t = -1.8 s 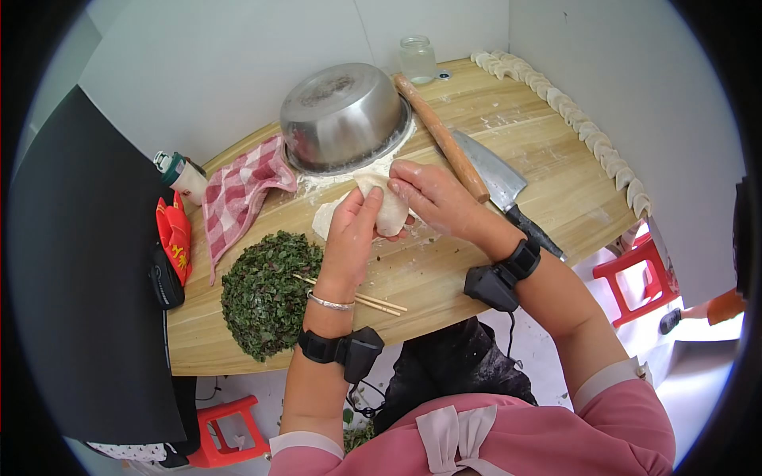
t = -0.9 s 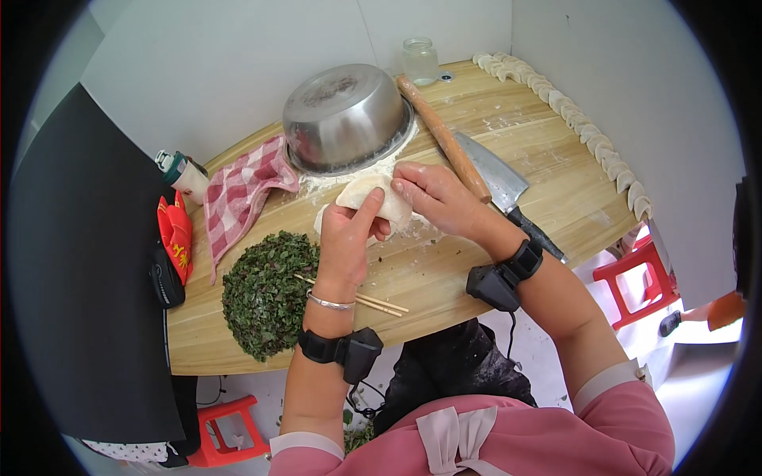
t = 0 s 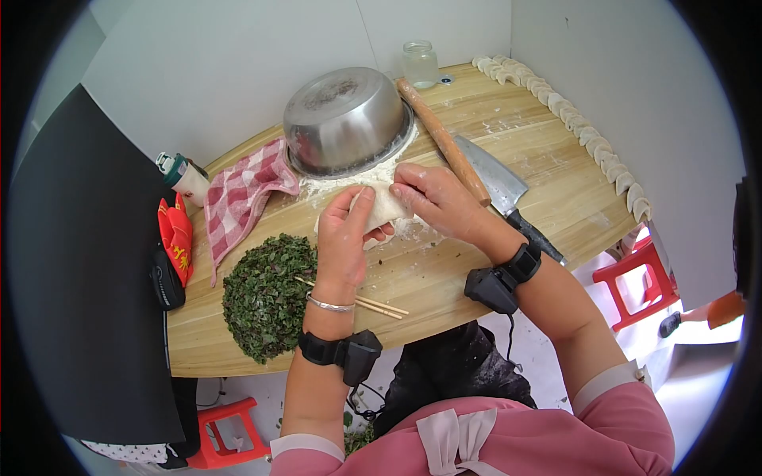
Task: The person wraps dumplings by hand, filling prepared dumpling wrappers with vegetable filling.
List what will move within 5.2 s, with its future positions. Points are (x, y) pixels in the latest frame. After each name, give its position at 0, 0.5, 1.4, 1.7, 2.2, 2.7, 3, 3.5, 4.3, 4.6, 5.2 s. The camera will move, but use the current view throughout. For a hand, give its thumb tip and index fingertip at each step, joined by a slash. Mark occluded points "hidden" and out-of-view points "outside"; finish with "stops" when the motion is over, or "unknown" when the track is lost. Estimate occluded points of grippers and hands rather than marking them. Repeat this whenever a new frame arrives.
folded white dumpling: (381, 203) (381, 206) (381, 189) (387, 198) (398, 176) (496, 141) (521, 85) (507, 79) stops
left hand: (367, 190)/(380, 190) (368, 189)/(383, 193) (375, 202)/(367, 169) (387, 208)/(366, 167) (372, 193)/(379, 201) (365, 192)/(381, 198) (375, 205)/(388, 216) (389, 208)/(400, 209) (399, 210)/(404, 213) (369, 197)/(380, 204) (311, 186)/(323, 188)
right hand: (396, 187)/(405, 193) (395, 188)/(408, 199) (391, 196)/(389, 179) (393, 209)/(389, 184) (399, 187)/(405, 169) (511, 153)/(509, 139) (529, 90)/(527, 87) (515, 79)/(510, 74) (523, 82)/(525, 77) (541, 162)/(546, 159) (388, 185)/(393, 184)

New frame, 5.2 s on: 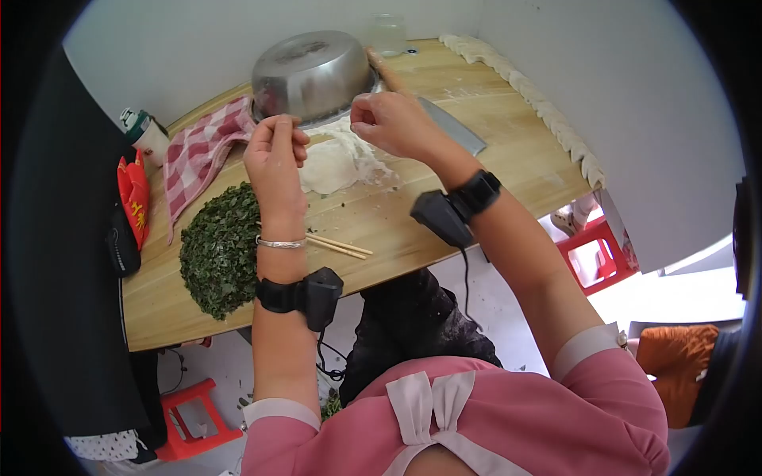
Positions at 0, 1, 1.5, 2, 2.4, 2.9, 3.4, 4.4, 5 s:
round dumpling wrapper: (329, 167) (329, 167) (327, 175) (333, 170) (338, 146) (337, 131) (329, 144) (195, 178) (193, 269)
pair of wooden chopsticks: (317, 240) (317, 240) (317, 240) (317, 240) (317, 240) (317, 240) (317, 240) (312, 239) (294, 230)
left hand: (286, 117)/(297, 120) (298, 163)/(297, 154) (313, 171)/(302, 163) (324, 150)/(321, 151) (327, 135)/(326, 134) (321, 138)/(327, 138) (297, 116)/(343, 110) (173, 182)/(181, 155) (172, 276)/(180, 251)
right hand: (357, 125)/(362, 126) (333, 171)/(324, 149) (335, 174)/(321, 150) (337, 165)/(322, 150) (335, 134)/(330, 137) (345, 103)/(344, 110) (349, 93)/(342, 102) (324, 248)/(333, 230) (298, 226)/(293, 241)

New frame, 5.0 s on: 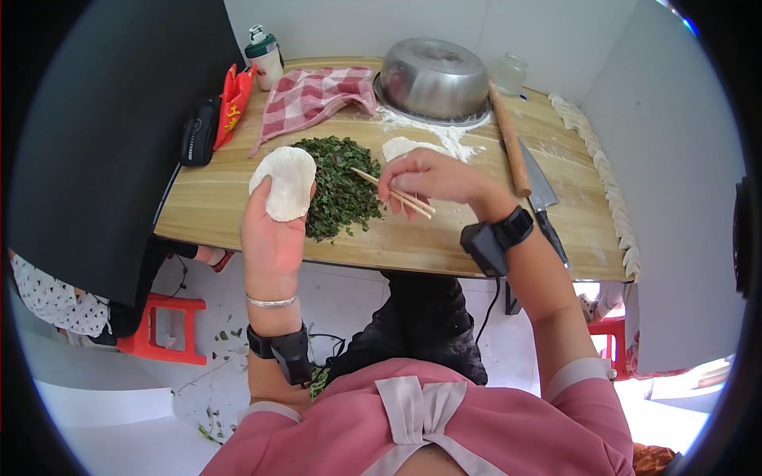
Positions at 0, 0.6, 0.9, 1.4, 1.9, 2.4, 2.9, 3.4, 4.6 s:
round dumpling wrapper: (285, 182) (308, 180) (315, 179) (322, 187) (320, 188) (349, 183) (330, 185) stops
pair of wooden chopsticks: (394, 193) (409, 146) (418, 141) (415, 148) (422, 138) (421, 143) (424, 148) (430, 136) (440, 135)
left hand: (266, 177)/(280, 161) (284, 174)/(301, 157) (294, 172)/(310, 156) (301, 180)/(318, 163) (291, 181)/(313, 164) (323, 174)/(347, 159) (300, 178)/(324, 159) stops
right hand: (400, 190)/(390, 201) (420, 121)/(409, 151) (423, 123)/(419, 135) (420, 128)/(407, 142) (432, 118)/(415, 132) (434, 117)/(418, 133) (430, 128)/(421, 139) (437, 119)/(425, 129) (426, 126)/(418, 128)

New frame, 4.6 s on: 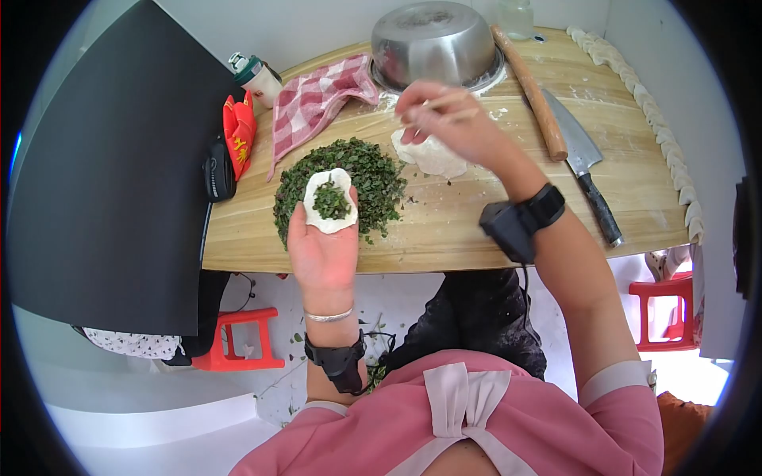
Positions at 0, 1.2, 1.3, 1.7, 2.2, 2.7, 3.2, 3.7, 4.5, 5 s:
round dumpling wrapper: (330, 200) (347, 184) (351, 184) (356, 191) (358, 194) (343, 194) (341, 197) (339, 197) (340, 200) (352, 204)
pair of wooden chopsticks: (429, 118) (395, 183) stops
left hand: (300, 203)/(320, 178) (328, 198)/(346, 167) (346, 196)/(353, 167) (364, 194)/(357, 171) (368, 191)/(356, 172) (334, 190)/(333, 181) (329, 192)/(325, 183) (332, 193)/(327, 186) (343, 195)/(340, 189) (353, 199)/(348, 189)
right hand: (408, 113)/(402, 116) (373, 190)/(375, 179) (375, 180)/(377, 170) (376, 177)/(379, 168) (375, 177)/(379, 158) (372, 192)/(383, 167) (367, 208)/(383, 192) (365, 196)/(376, 190) (366, 196)/(379, 189) (369, 196)/(388, 187)

